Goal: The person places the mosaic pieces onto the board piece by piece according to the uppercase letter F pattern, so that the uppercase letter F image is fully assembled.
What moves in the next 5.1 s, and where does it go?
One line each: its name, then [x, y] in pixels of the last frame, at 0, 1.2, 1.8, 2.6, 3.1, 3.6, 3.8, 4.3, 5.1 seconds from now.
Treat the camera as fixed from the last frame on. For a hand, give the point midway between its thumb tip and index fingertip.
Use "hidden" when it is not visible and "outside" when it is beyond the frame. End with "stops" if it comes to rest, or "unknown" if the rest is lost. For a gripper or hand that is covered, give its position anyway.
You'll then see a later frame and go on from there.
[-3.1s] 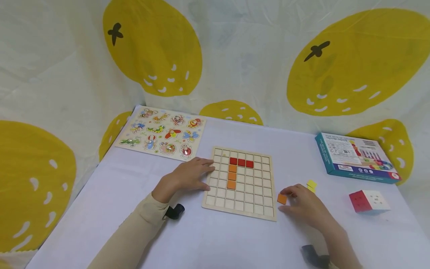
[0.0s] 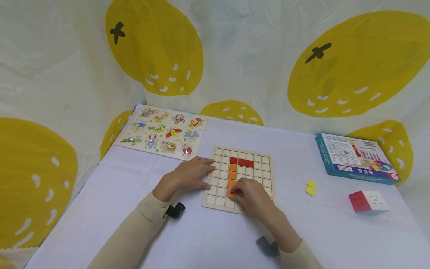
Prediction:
yellow square mosaic tile: [312, 184] [312, 184] [309, 184] [308, 187] [306, 183] [279, 178] [263, 179] [244, 179] [240, 177]
right hand: [235, 198] [302, 185] [312, 187] [311, 191] [308, 186] [286, 180] [270, 180] [251, 183] [246, 182]

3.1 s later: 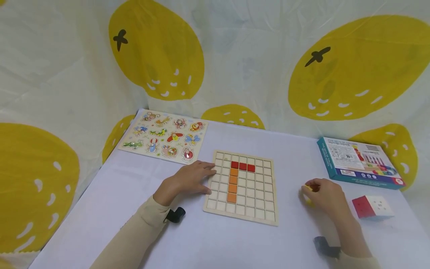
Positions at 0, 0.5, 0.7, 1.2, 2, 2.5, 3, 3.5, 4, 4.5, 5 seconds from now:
yellow square mosaic tile: [308, 188] [280, 182] [264, 183] [245, 183] stops
right hand: [310, 190] [287, 184] [271, 184] [252, 187] [247, 186] [247, 186] [250, 185] [298, 186] [318, 207] [317, 209] [313, 207]

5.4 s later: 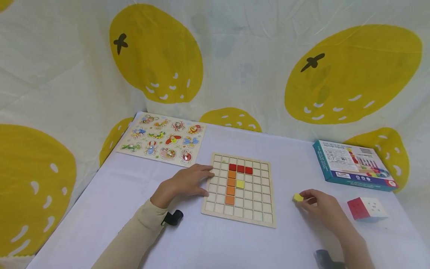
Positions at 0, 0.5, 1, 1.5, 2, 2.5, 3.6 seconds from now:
yellow square mosaic tile: [298, 198] [270, 190] [253, 185] [250, 185] stops
right hand: [304, 202] [276, 193] [258, 188] [255, 189] stops

